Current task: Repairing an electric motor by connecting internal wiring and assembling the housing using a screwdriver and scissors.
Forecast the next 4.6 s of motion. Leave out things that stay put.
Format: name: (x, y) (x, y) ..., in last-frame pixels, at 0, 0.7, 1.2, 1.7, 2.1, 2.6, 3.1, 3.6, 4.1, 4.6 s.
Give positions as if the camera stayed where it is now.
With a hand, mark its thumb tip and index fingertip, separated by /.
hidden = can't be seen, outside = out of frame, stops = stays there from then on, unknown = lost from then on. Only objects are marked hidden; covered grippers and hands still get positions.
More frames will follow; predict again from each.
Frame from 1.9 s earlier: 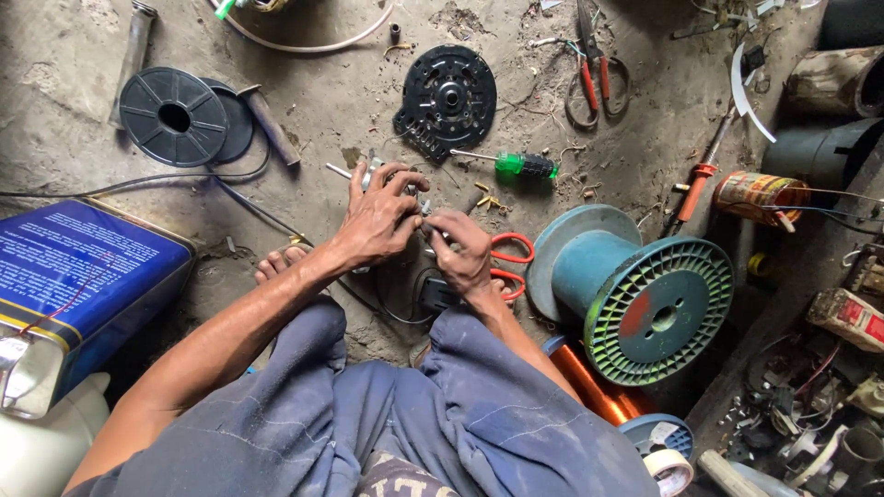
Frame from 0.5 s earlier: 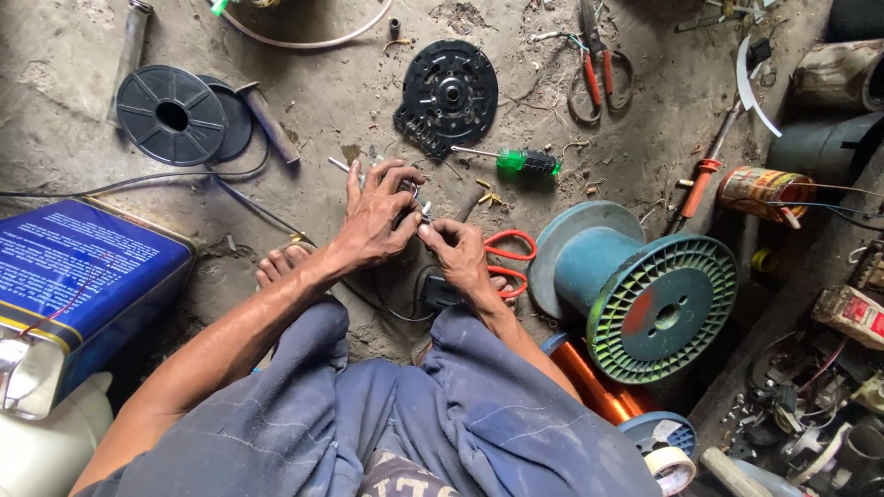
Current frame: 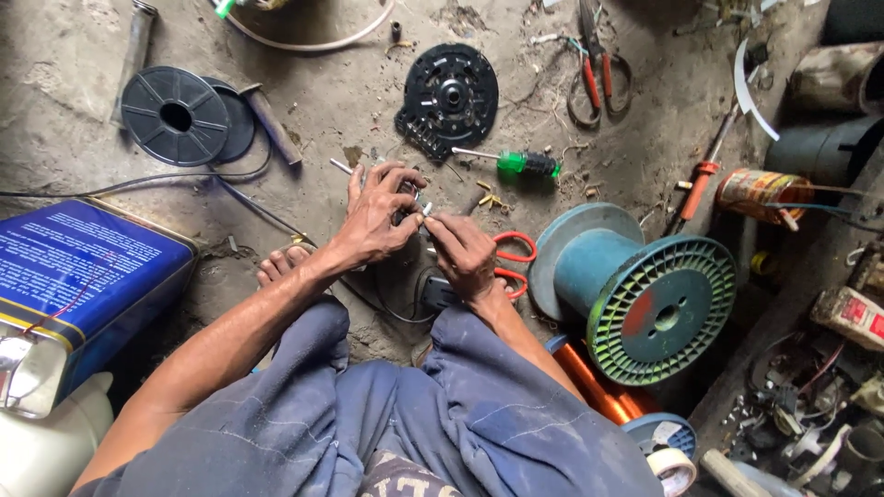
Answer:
scissors with bright red loop handles: (506, 264) (506, 264) (506, 264) (506, 264) (506, 264) (506, 264) (506, 264) (491, 258) (490, 312) (508, 303)
black electrical tape roll: hidden hidden hidden hidden hidden hidden hidden (473, 254) (452, 263) (425, 273)
small silver electric motor with wires: (387, 192) (389, 192) (391, 190) (388, 192) (387, 191) (388, 191) (389, 192) (404, 193) stops
left hand: (419, 220)/(414, 219) (421, 223)/(415, 223) (424, 224)/(423, 219) (419, 220)/(415, 219) (421, 223)/(419, 223) (424, 223)/(419, 217) (427, 228)/(421, 223) (443, 249)/(452, 247) (429, 278)/(435, 285) (400, 285)/(411, 283)
right hand: (433, 228)/(425, 221) (425, 227)/(428, 226) (427, 226)/(431, 226) (430, 229)/(427, 223) (428, 227)/(429, 224) (431, 227)/(429, 228) (435, 226)/(435, 231) (494, 284)/(499, 252) (489, 327)/(508, 326) (497, 298)/(473, 312)

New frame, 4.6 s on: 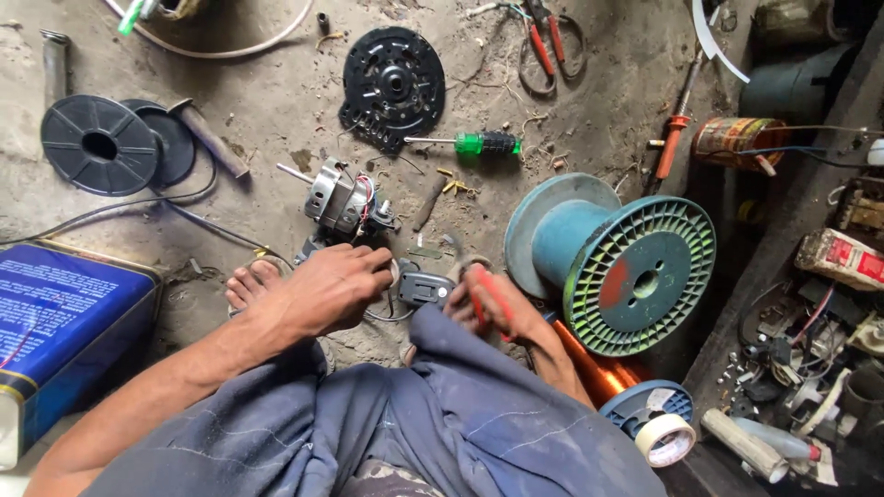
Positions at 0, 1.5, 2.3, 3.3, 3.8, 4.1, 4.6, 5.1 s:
scissors with bright red loop handles: (481, 290) (455, 241) (452, 261) (477, 251) (480, 233) stops
black electrical tape roll: (391, 271) (398, 249) hidden (460, 189) stops
short strip of black tape: hidden hidden hidden hidden hidden (417, 175) (398, 199) (394, 196)
left hand: (368, 286)/(379, 282) (389, 224)/(391, 226) (393, 217)/(396, 215) (440, 175)/(441, 180) (428, 173)/(421, 170) (408, 162)/(413, 167) (354, 176)/(352, 177) (349, 213)/(354, 191)
right hand: (471, 286)/(450, 302) (409, 266)/(433, 254) (437, 287)/(457, 245) (459, 256)/(493, 260) (467, 218)/(474, 190) (419, 193)/(422, 185) (404, 204)/(396, 197) (374, 211)/(374, 206)

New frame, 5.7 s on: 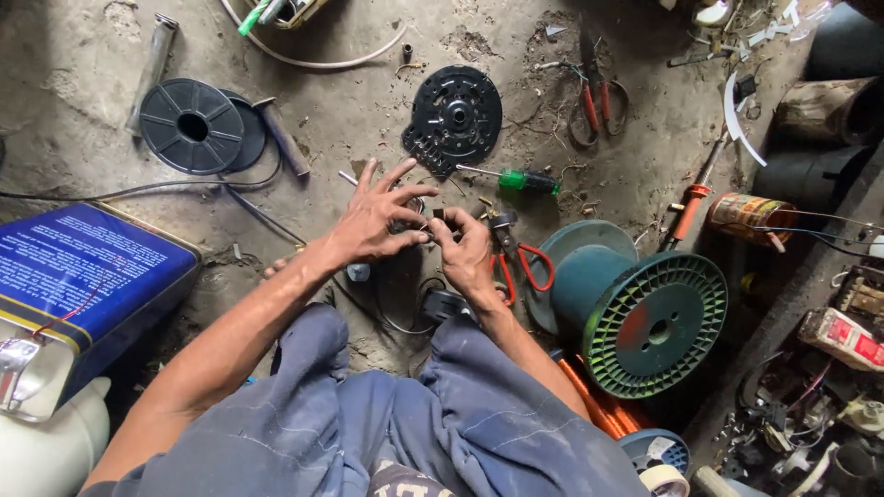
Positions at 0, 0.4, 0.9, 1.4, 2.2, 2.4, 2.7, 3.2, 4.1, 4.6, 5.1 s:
short strip of black tape: (437, 214) (442, 211) (427, 231) hidden hidden hidden hidden hidden hidden hidden hidden
right hand: (435, 223)/(432, 223) (438, 220)/(434, 220) (428, 240)/(431, 239) (428, 271)/(420, 256) (430, 235)/(434, 220) (429, 237)/(432, 223) (430, 238)/(433, 225) (444, 216)/(436, 212) (433, 227)/(429, 224) (433, 237)/(433, 229) (439, 230)/(439, 233)

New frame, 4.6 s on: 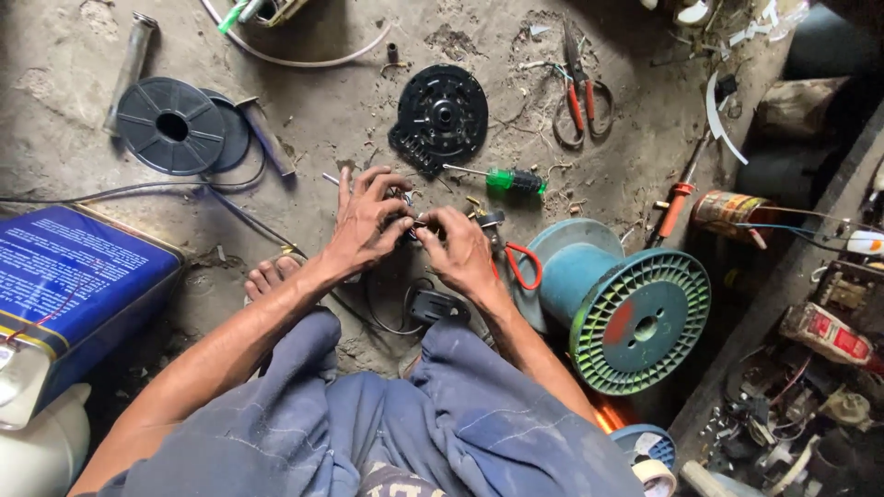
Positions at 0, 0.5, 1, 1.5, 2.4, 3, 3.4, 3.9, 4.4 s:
right hand: (422, 234)/(422, 225) (427, 227)/(428, 230) (428, 228)/(425, 220) (428, 226)/(423, 225) (426, 229)/(422, 222) (424, 228)/(419, 226) (417, 229)/(417, 229) (433, 213)/(432, 224) (418, 226)/(417, 219)

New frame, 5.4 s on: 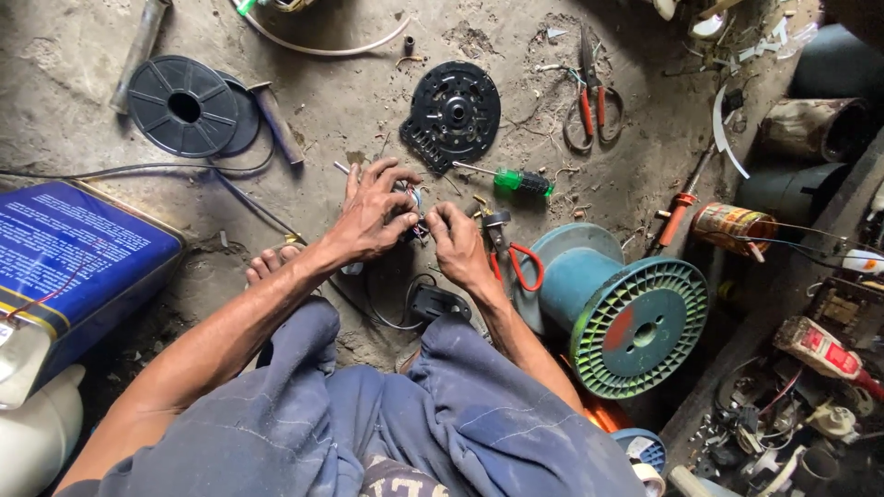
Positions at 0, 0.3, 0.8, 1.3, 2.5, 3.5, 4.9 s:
scissors with bright red loop handles: (506, 254) (506, 254) (506, 254) (506, 254) (506, 254) (500, 275) (511, 263)
black electrical tape roll: (496, 220) (496, 220) (496, 220) (496, 220) (496, 220) (470, 245) (447, 264)
small silver electric motor with wires: (391, 202) (392, 200) (391, 199) (392, 199) (395, 206) (410, 194) (410, 194)
left hand: (417, 218)/(413, 217) (415, 215)/(411, 216) (417, 218)/(417, 216) (417, 217)/(415, 216) (422, 221)/(426, 205) (464, 262)/(459, 261) (448, 219)/(449, 217)
right hand: (432, 218)/(427, 224) (430, 215)/(423, 216) (428, 217)/(440, 214) (436, 213)/(428, 224) (468, 244)/(480, 220) (483, 285)/(486, 282) (456, 280)/(478, 269)

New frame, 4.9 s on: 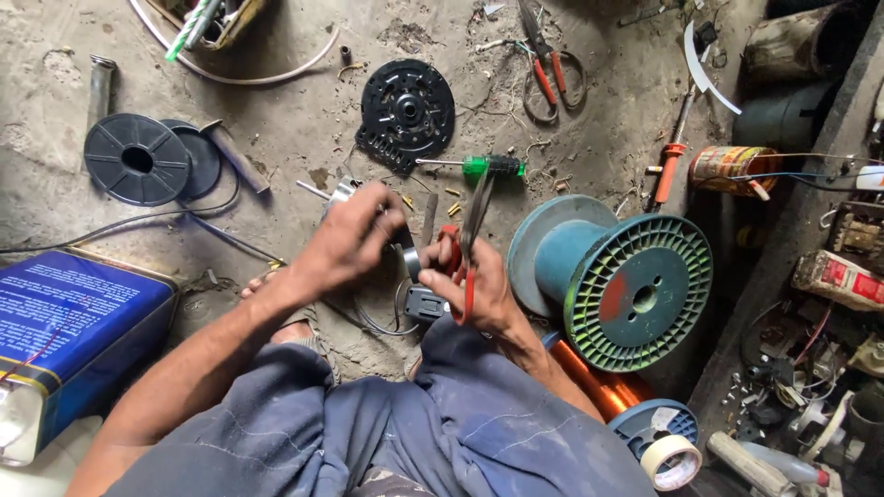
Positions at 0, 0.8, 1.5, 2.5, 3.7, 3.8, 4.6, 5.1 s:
scissors with bright red loop handles: (467, 248) (459, 268) (499, 226) (487, 205) stops
black electrical tape roll: (412, 262) (404, 268) hidden (460, 186) stops
small silver electric motor with wires: (347, 199) (347, 199) hidden (361, 220) (363, 221) (361, 220) stops
short strip of black tape: hidden hidden (453, 163) (416, 226) (399, 243) (396, 245) (393, 227) (398, 222)
left hand: (398, 218)/(398, 215) (421, 248)/(434, 220) (458, 175)/(450, 170) (392, 225)/(385, 224) (389, 235)/(390, 231) (389, 232)/(390, 230) (392, 240)/(390, 234) (388, 233)/(391, 228)
right hand: (418, 277)/(439, 261) (451, 287)/(472, 253) (498, 256)/(516, 231) (413, 235)/(408, 229) (400, 251)/(393, 244) (398, 253)/(391, 243) (393, 232)/(398, 231) (399, 229)/(400, 230)

